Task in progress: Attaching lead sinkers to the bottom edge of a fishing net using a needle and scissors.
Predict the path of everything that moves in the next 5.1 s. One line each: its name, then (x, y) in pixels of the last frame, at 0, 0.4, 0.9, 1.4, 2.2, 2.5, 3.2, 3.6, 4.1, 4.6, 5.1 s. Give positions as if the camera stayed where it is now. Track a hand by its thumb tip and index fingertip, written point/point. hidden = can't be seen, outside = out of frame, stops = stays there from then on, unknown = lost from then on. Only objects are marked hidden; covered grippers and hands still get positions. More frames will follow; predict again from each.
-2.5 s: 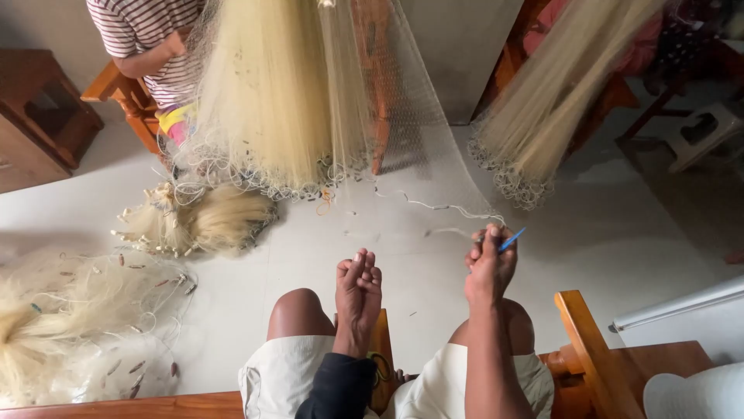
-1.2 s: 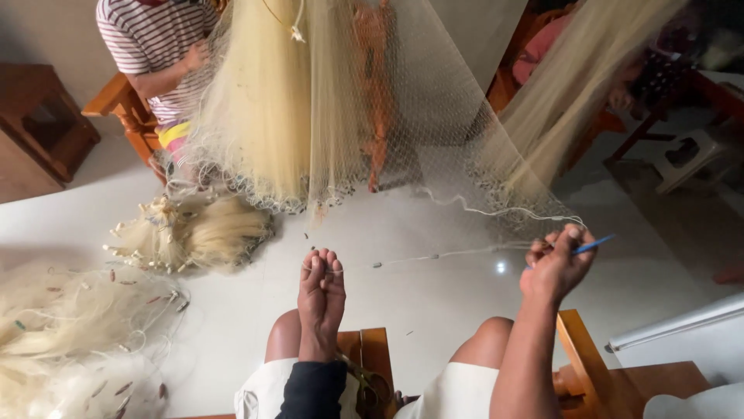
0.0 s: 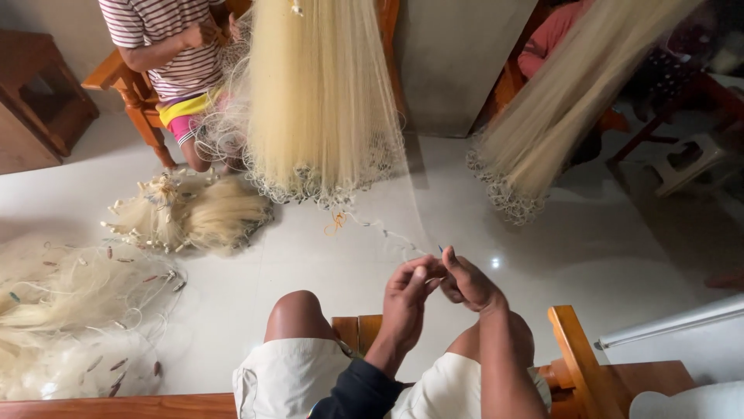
blue netting needle: (443, 251) (495, 252) (505, 255) (519, 242) (498, 254) (498, 253) (483, 259) (485, 255) (500, 253) (442, 272) (443, 275)
cream fishing net with lead sinker line: (325, 111) (326, 108) (330, 107) (334, 106) (334, 127) (330, 132) (323, 125) (325, 125) (337, 134) (336, 141) (328, 144)
left hand: (423, 269)/(430, 261) (425, 237)/(434, 228) (403, 208)/(418, 207) (391, 226)/(385, 232) (363, 270)/(363, 268) (355, 272)/(358, 269) (402, 235)/(413, 234) (411, 232)/(420, 231) (410, 270)/(406, 269) (416, 286)/(407, 281) (406, 285)/(394, 273)
right hand: (448, 248)/(417, 275) (480, 244)/(462, 225) (491, 243)/(468, 229) (507, 229)/(492, 216) (484, 242)/(470, 239) (483, 243)/(470, 239) (464, 247)/(451, 247) (467, 246)/(453, 245) (484, 242)/(470, 242) (432, 268)/(411, 282) (415, 270)/(410, 269)

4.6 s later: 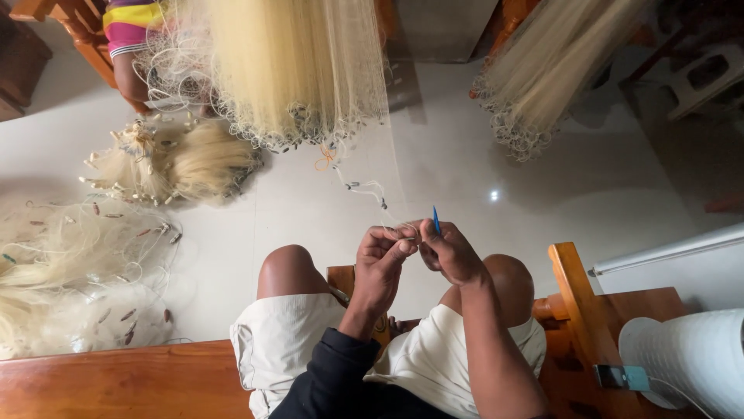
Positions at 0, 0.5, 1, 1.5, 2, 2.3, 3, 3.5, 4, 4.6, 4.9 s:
blue netting needle: (437, 223) (437, 228) (433, 232) (441, 231) (442, 232) (440, 232) (419, 234) (410, 232) (412, 231) (411, 239) (376, 257)
cream fishing net with lead sinker line: (305, 72) (295, 76) (283, 75) (285, 78) (293, 88) (293, 92) (286, 94) (283, 94) (276, 98) stops
left hand: (407, 240)/(398, 235) (396, 240)/(383, 227) (394, 234)/(383, 225) (370, 223)/(375, 226) (374, 231)/(377, 232) (372, 233)/(381, 228) (364, 240)/(353, 237) (358, 240)/(343, 237) (363, 251)/(345, 246) (363, 254)/(336, 249) (346, 247)/(319, 245)
right hand: (425, 220)/(403, 235) (406, 224)/(400, 222) (402, 227)/(398, 221) (402, 227)/(404, 217) (402, 227)/(409, 221) (402, 226)/(409, 220) (380, 236)/(384, 223) (378, 242)/(380, 221) (380, 234)/(386, 220) (374, 240)/(386, 230) (363, 259)/(363, 252)

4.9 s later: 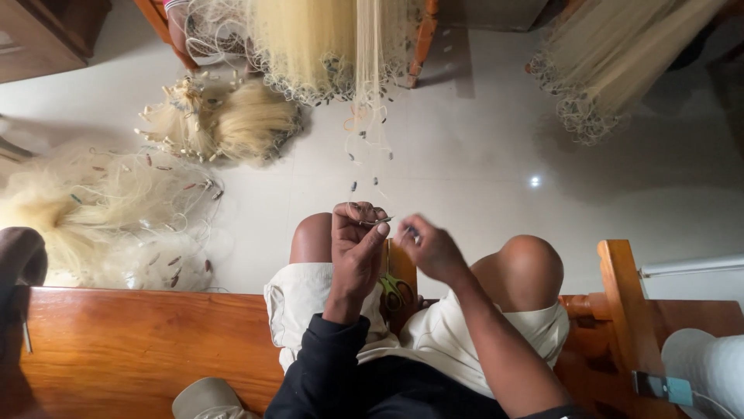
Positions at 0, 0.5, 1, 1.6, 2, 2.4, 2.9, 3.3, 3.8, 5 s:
blue netting needle: (414, 236) (413, 249) (412, 259) (444, 301) (453, 301) (454, 301) (458, 298) (456, 297) (461, 295) (449, 299)
green-handled scissors: (391, 286) (380, 281) (387, 255) (356, 297) (360, 295) (351, 297) (351, 299) (342, 302) (352, 297) (343, 294)
cream fishing net with lead sinker line: (329, 52) (320, 38) (309, 32) (289, 60) (287, 68) (289, 68) (298, 61) (299, 58) (296, 59) (282, 57)
left hand: (387, 224)/(359, 219) (363, 218)/(340, 215) (371, 222)/(343, 214) (354, 233)/(340, 228) (355, 235)/(343, 231) (357, 235)/(344, 232) (360, 237)/(347, 237) (359, 236)/(347, 234) (358, 237)/(345, 237) (358, 240)/(350, 240)
right hand: (400, 237)/(400, 230) (405, 296)/(403, 293) (399, 274)/(402, 253) (422, 312)/(396, 285) (426, 318)/(399, 291) (431, 309)/(401, 290) (454, 302)/(406, 290) (459, 301)/(405, 288) (430, 304)/(404, 288) (446, 304)/(422, 251)

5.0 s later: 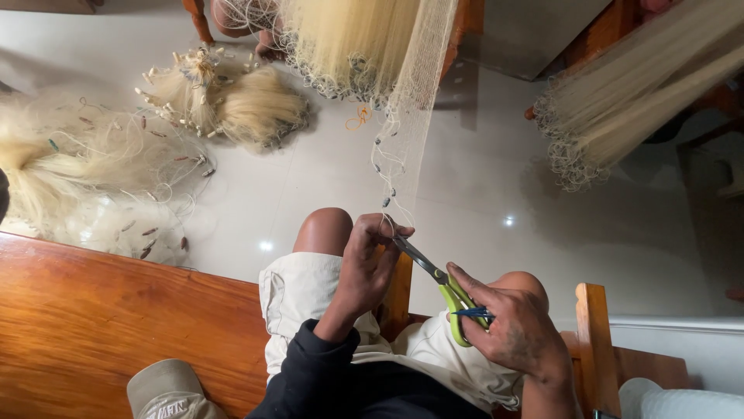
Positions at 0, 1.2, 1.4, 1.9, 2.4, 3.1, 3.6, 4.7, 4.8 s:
blue netting needle: (471, 313) (481, 311) (481, 311) (481, 308) (479, 301) (487, 295) (489, 298) (485, 280) (484, 279)
green-handled scissors: (445, 283) (454, 281) (454, 281) (454, 277) (454, 274) (461, 270) (463, 273) (464, 259) (463, 259)
cream fishing net with lead sinker line: (366, 52) (373, 54) (373, 54) (371, 52) (371, 39) (373, 39) (375, 40) (375, 31) (375, 29)
right hand: (466, 317)/(450, 263) (481, 318)/(458, 261) (481, 319)/(458, 262) (482, 314)/(458, 261) (479, 301)/(458, 257) (491, 300)/(464, 251) (490, 304)/(466, 253) (472, 278)/(468, 237) (478, 278)/(469, 236)

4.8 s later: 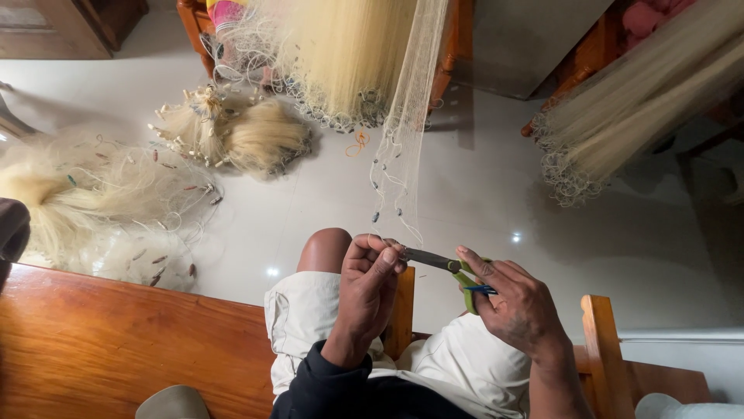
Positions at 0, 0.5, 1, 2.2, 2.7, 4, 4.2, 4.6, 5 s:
blue netting needle: (479, 289) (478, 286) (448, 284) hidden (454, 256) (570, 277) (564, 284) (573, 284) (477, 283)
green-handled scissors: (457, 269) (456, 266) (439, 271) (385, 314) (411, 320) stops
cream fishing net with lead sinker line: (363, 64) (368, 59) (380, 51) (393, 0) (399, 3) (393, 39) (387, 40) (383, 40) (389, 37)
left hand: (392, 253)/(383, 250) (397, 254)/(389, 252) (350, 228)/(354, 212) (318, 210)/(316, 211) (419, 243)/(407, 237) (435, 265)/(412, 250) (427, 260)/(405, 244) (421, 258)/(400, 243) (443, 272)/(426, 254)
right hand: (474, 288)/(461, 247) (468, 283)/(458, 244) (433, 288)/(436, 255) (393, 306)/(394, 297) (457, 260)/(450, 251) (603, 280)/(593, 271) (594, 277)/(584, 268) (584, 285)/(561, 275) (441, 285)/(450, 258)

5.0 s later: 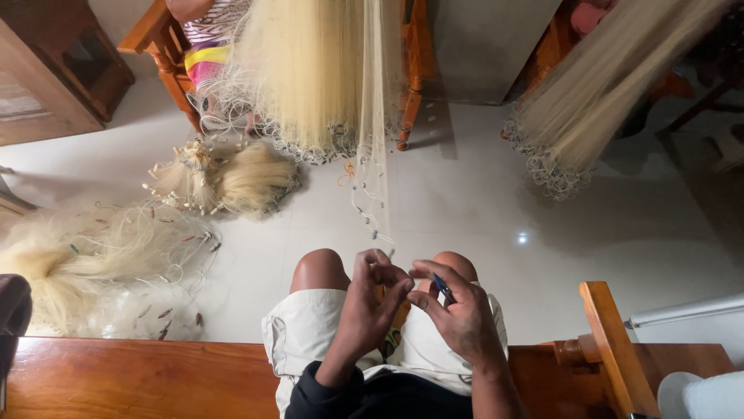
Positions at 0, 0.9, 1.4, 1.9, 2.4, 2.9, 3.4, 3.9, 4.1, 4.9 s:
blue netting needle: (442, 287) (442, 291) (450, 287) (457, 284) (426, 294) (449, 285) (436, 273) (423, 268) (421, 267) (421, 290)
cream fishing net with lead sinker line: (320, 81) (325, 82) (327, 83) (323, 83) (327, 87) (328, 87) (322, 80) (314, 81) (313, 84) (323, 118)
left hand: (408, 282)/(390, 267) (399, 286)/(381, 272) (393, 283)/(373, 267) (388, 280)/(369, 264) (395, 283)/(374, 269) (375, 278)/(364, 268) (360, 265)/(337, 259) (369, 257)/(343, 255) (373, 261)/(348, 256) (387, 293)/(373, 284)
right hand: (408, 295)/(414, 267) (422, 286)/(420, 282) (432, 282)/(426, 279) (438, 280)/(438, 278) (401, 295)/(401, 281) (423, 280)/(420, 281) (407, 273)/(406, 279) (398, 267)/(397, 268) (396, 267)/(394, 267) (395, 289)/(394, 287)

